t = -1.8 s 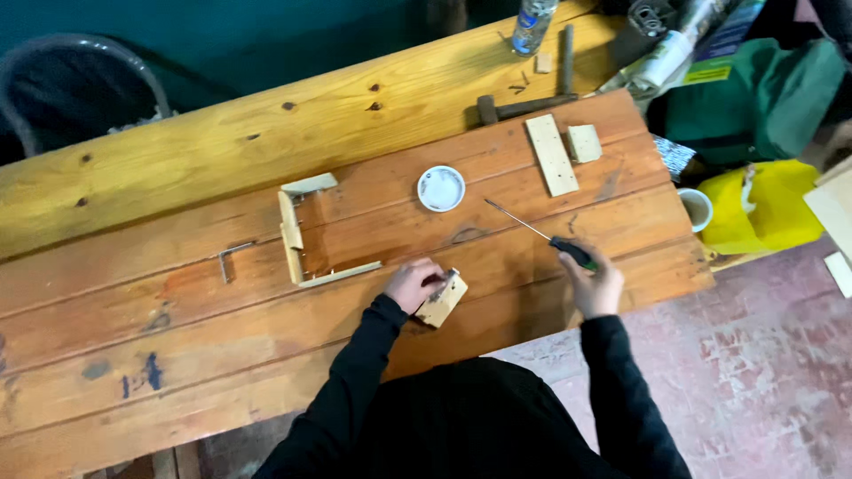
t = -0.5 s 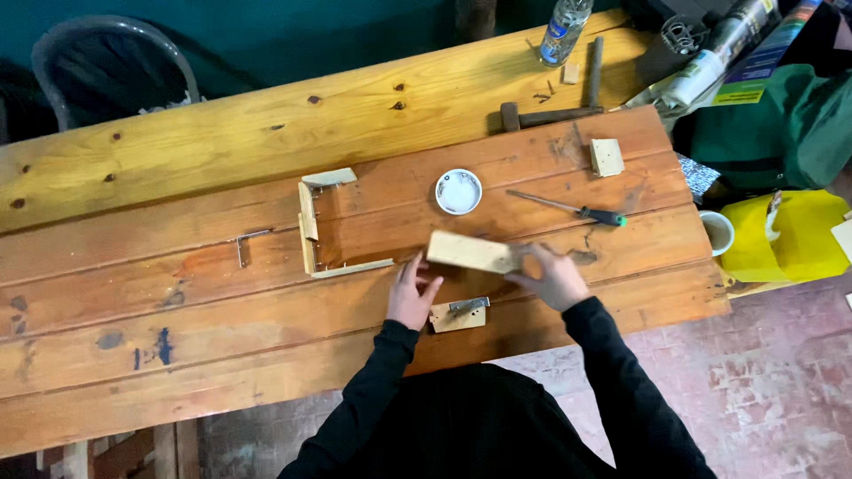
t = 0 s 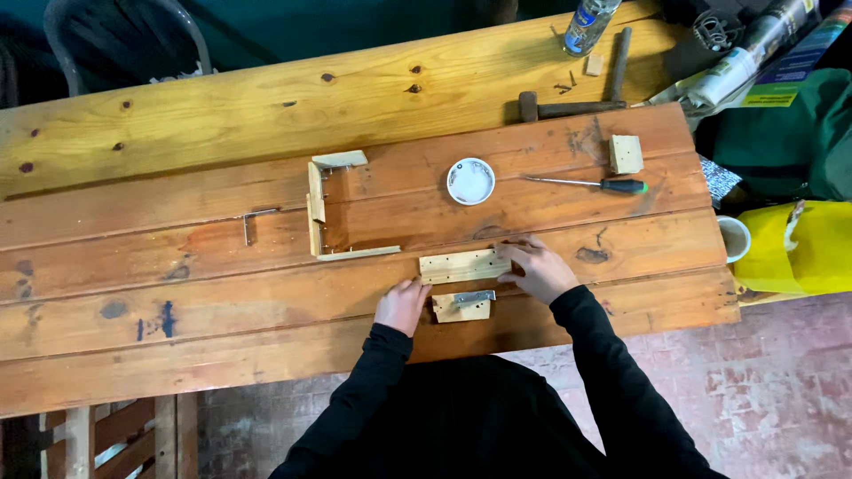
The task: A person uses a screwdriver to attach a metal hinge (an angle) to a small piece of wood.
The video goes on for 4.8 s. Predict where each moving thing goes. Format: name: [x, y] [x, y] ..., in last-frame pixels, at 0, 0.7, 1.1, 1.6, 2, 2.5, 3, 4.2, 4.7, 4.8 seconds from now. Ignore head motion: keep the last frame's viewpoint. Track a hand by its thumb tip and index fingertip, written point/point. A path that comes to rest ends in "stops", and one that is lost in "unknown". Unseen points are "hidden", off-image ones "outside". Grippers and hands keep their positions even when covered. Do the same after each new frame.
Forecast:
long wooden slat with holes: [465, 266] [458, 268] [458, 268] [459, 270] [455, 290] [449, 287] stops
small wood piece with metal angle bracket: [462, 307] [453, 311] [416, 277] [416, 272] [442, 243] [445, 230] [438, 231] stops
left hand: [430, 289]/[421, 281] [445, 335]/[431, 304] [416, 301]/[399, 264] [422, 291]/[399, 271] [444, 290]/[442, 261] [453, 268]/[452, 250] [449, 275]/[448, 249] stops
right hand: [497, 279]/[502, 253] [489, 299]/[489, 296] [451, 258]/[452, 253] [451, 263]/[448, 252] [459, 266]/[462, 261] [464, 263]/[463, 256] [461, 252]/[458, 248] [456, 253]/[451, 247] [464, 255]/[461, 246] [458, 259]/[456, 250]

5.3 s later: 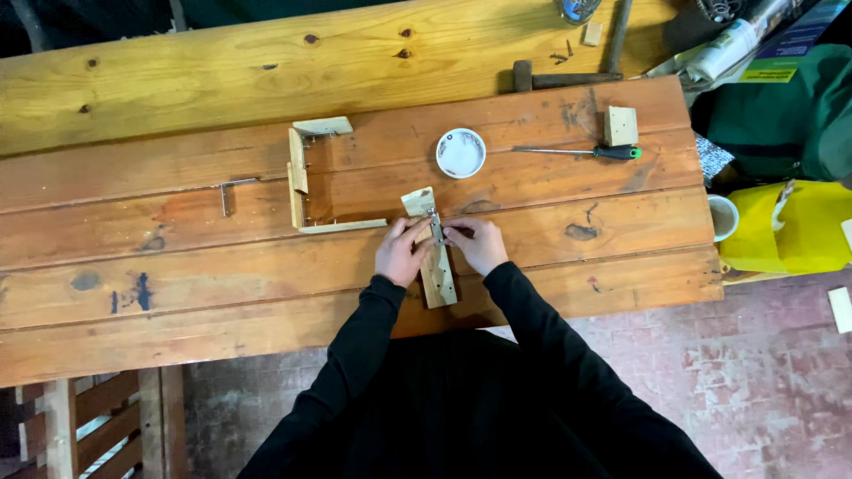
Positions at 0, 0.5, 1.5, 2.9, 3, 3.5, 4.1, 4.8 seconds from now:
small screw: hidden hidden hidden [469, 183] [466, 217] [440, 240] stops
left hand: [435, 240]/[432, 221] [431, 239]/[431, 222] [434, 239]/[431, 221] [432, 237]/[427, 233] [430, 239]/[431, 226] [434, 237]/[433, 220] [433, 237]/[432, 221] [436, 246]/[438, 239]
right hand: [446, 231]/[443, 225] [441, 234]/[442, 226] [441, 232]/[442, 225] [464, 191]/[464, 188] [464, 217]/[462, 212] [445, 244]/[443, 239] [440, 242]/[444, 237] [452, 217]/[460, 215]

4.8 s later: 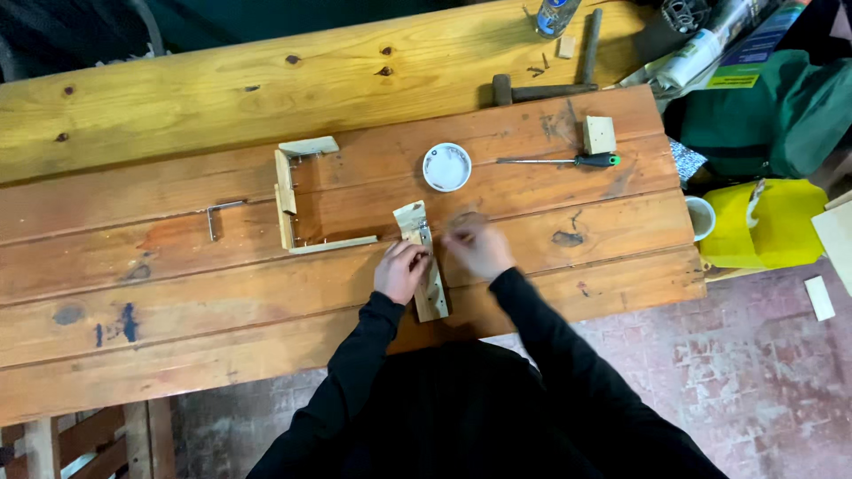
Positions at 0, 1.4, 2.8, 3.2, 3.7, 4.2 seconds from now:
screwdriver with black and green handle: [563, 161] [460, 248] [442, 243] stops
right hand: [441, 230]/[448, 227] [461, 249]/[484, 218] [435, 245]/[429, 213] [428, 243]/[450, 233] [422, 245]/[462, 244] [425, 253]/[454, 242]

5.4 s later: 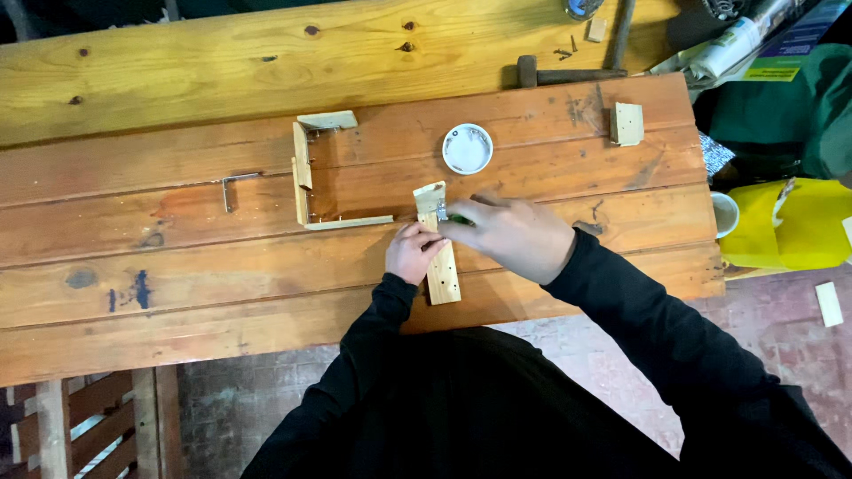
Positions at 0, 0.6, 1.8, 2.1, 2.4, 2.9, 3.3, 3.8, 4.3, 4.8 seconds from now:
screwdriver with black and green handle: [457, 220] [456, 223] hidden hidden [448, 219] [445, 213] [473, 215] [510, 218] [518, 236] [517, 253]
right hand: [460, 228]/[462, 231] [464, 232]/[463, 236] [443, 227]/[457, 240] [445, 225]/[455, 229] [453, 240]/[452, 234] [449, 224]/[460, 222] [450, 239]/[446, 236] [522, 212]/[530, 210] [527, 222]/[535, 214] [469, 162]/[471, 161]

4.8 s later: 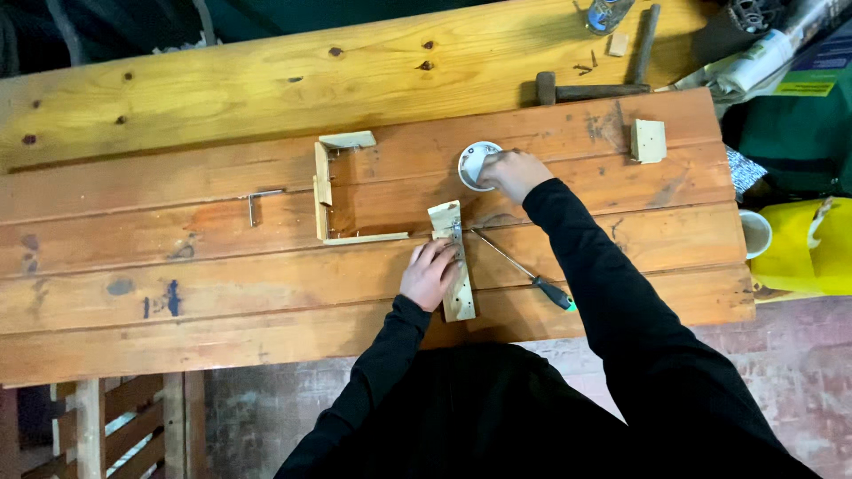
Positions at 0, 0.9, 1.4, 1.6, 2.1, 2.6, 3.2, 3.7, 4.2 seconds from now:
right hand: [480, 181]/[482, 180] [472, 239]/[471, 237] [453, 242]/[450, 244] [452, 244]/[452, 249] [448, 241]/[450, 238] [459, 243]/[453, 239] [468, 241]/[471, 241] [464, 245]/[458, 240] [462, 243]/[459, 239]

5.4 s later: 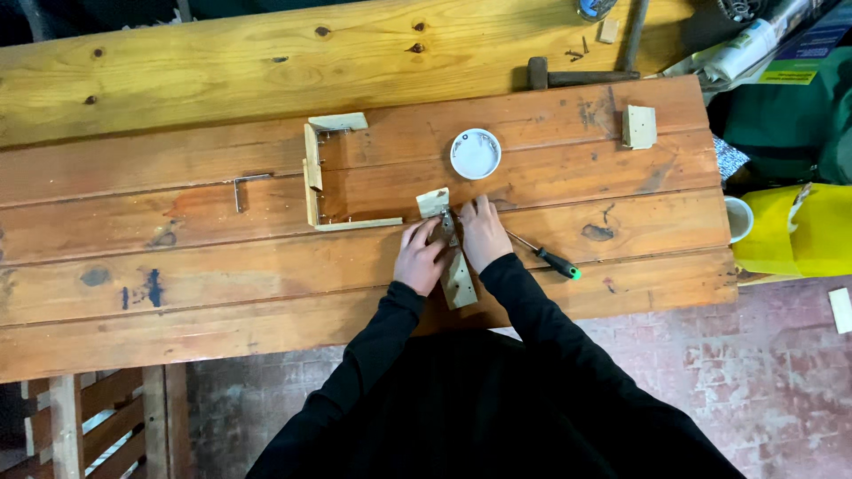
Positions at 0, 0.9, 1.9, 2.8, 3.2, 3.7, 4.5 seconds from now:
screwdriver with black and green handle: [531, 247] [531, 247] [531, 247] [516, 244] [542, 246] [489, 217] [464, 213]
left hand: [452, 251]/[446, 243] [447, 253]/[446, 241] [441, 234]/[445, 222] [448, 228]/[448, 223] stops
right hand: [462, 221]/[465, 223] [456, 222]/[454, 218] [453, 223]/[454, 222] [492, 252]/[513, 237] [546, 265]/[570, 247] [490, 216]/[509, 205] [463, 212]/[463, 200]

